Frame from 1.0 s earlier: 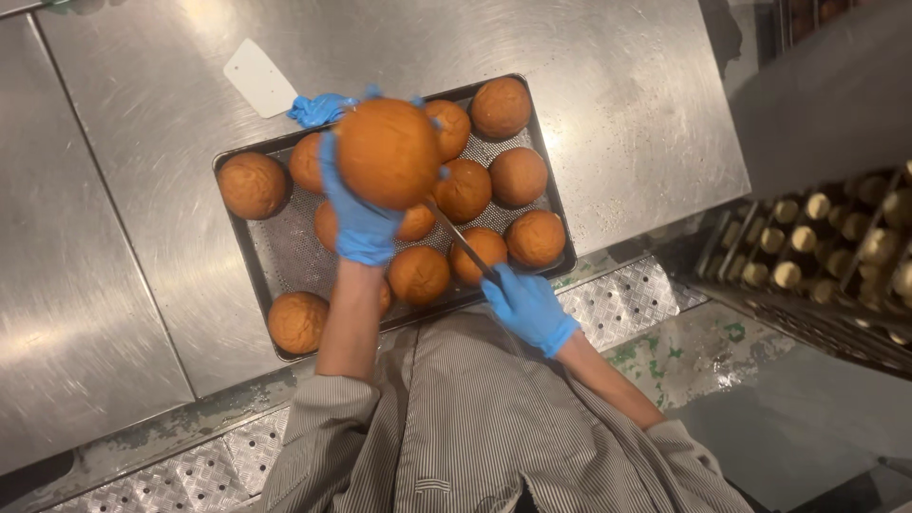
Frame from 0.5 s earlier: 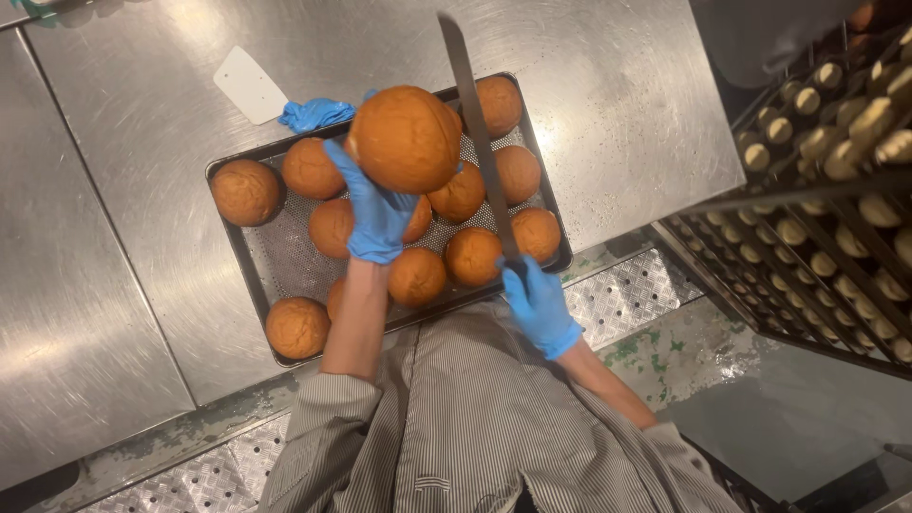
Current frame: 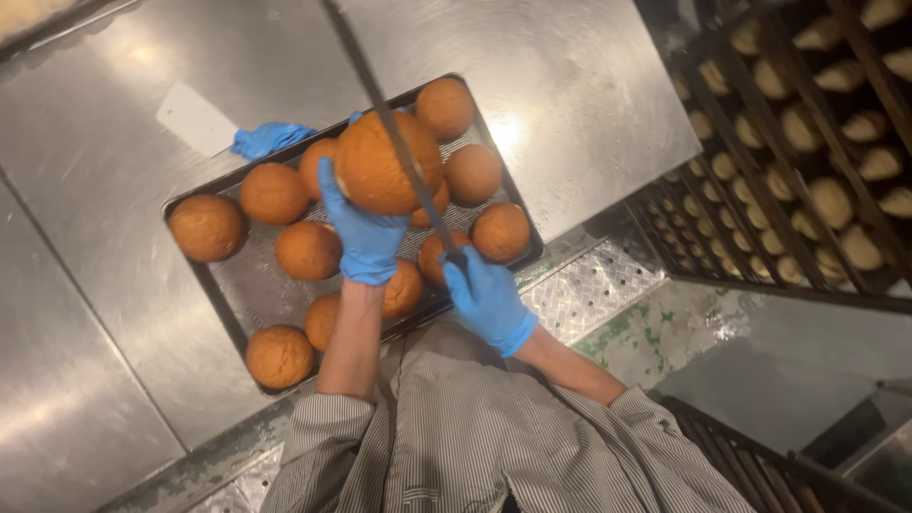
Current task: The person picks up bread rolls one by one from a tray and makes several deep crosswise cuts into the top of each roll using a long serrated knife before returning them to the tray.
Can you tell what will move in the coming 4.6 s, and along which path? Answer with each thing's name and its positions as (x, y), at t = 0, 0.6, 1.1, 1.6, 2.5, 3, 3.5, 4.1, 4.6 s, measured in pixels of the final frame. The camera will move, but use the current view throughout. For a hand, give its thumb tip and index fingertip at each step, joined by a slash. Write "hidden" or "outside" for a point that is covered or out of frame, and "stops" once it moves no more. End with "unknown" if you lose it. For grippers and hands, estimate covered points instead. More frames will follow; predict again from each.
round brown bread roll: (388, 162) (391, 163) (394, 168) (257, 156) (378, 169) (365, 176) (358, 186) (336, 197) (185, 274)
long serrated knife: (402, 150) (402, 164) (397, 178) (443, 253) (434, 148) (402, 172) (362, 155) (340, 185) (365, 309)
left hand: (326, 168)/(364, 132) (324, 157)/(379, 131) (328, 166)/(383, 131) (181, 197)/(237, 140) (299, 180)/(354, 134) (303, 187)/(334, 141) (296, 203)/(319, 155) (328, 217)/(296, 188) (131, 315)/(148, 268)
right hand: (452, 267)/(453, 250) (461, 271)/(468, 252) (449, 266)/(455, 251) (504, 319)/(505, 303) (465, 284)/(459, 272) (450, 294)/(447, 279) (428, 274)/(432, 259) (400, 274)/(406, 258) (449, 340)/(454, 325)

